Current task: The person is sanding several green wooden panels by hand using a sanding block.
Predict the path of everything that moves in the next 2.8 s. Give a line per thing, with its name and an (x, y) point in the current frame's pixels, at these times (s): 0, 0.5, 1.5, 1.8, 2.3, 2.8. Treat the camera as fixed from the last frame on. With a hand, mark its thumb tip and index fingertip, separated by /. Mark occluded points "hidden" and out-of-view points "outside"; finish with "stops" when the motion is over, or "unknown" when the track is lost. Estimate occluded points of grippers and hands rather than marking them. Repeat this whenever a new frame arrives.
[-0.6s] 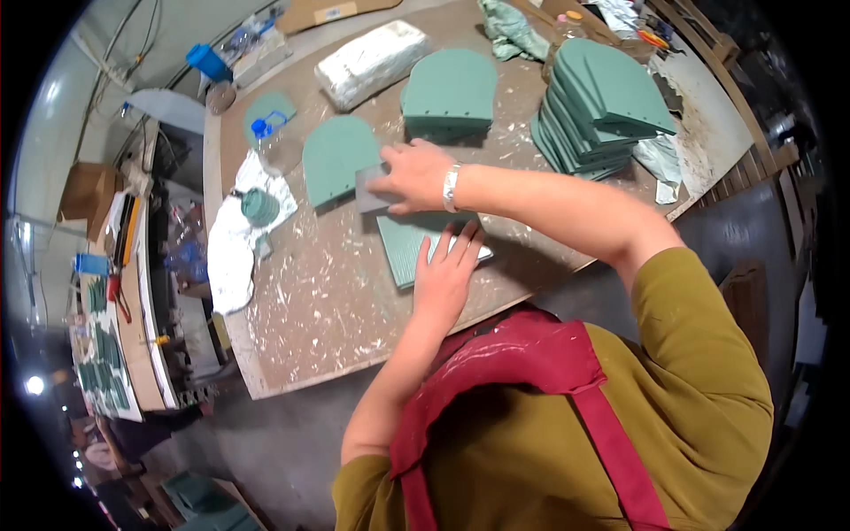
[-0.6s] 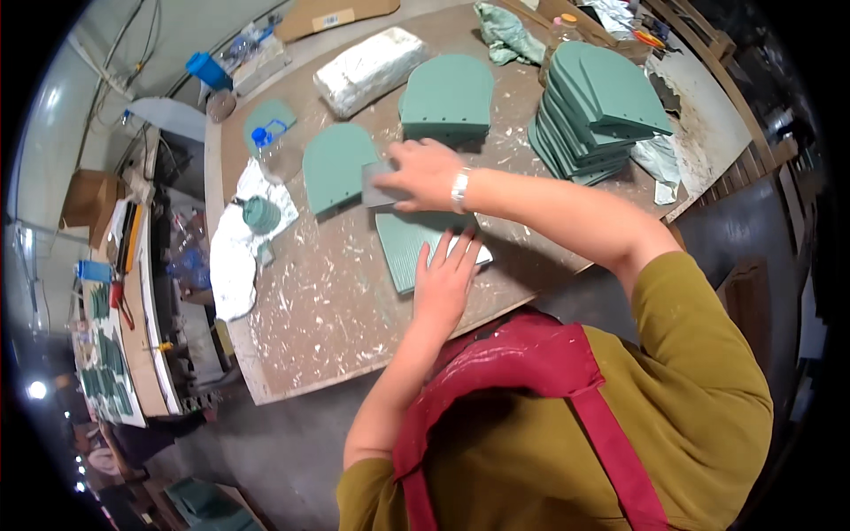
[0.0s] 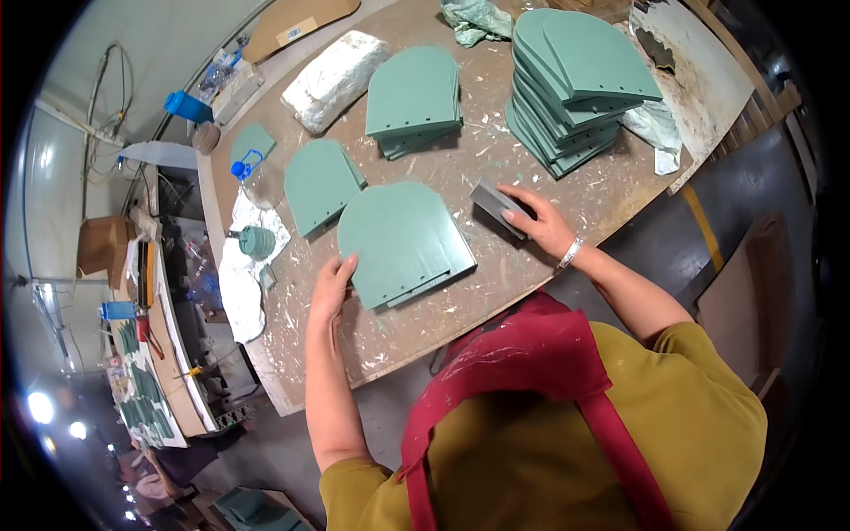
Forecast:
gray sanding block: (499, 210) (502, 210) (450, 209) (434, 181) (363, 240) (359, 246)
green arched wooden panel: (397, 242) (384, 93) (395, 89) stops
left hand: (353, 254)/(358, 265) (336, 90)/(343, 97) (395, 195)/(389, 173) (480, 277)/(467, 236) (482, 265)/(472, 228) (480, 266)/(461, 219)
right hand: (506, 216)/(500, 189) (509, 222)/(502, 192) (458, 229)/(451, 190) (441, 195)/(439, 163) (383, 250)/(365, 236) (382, 262)/(366, 241)

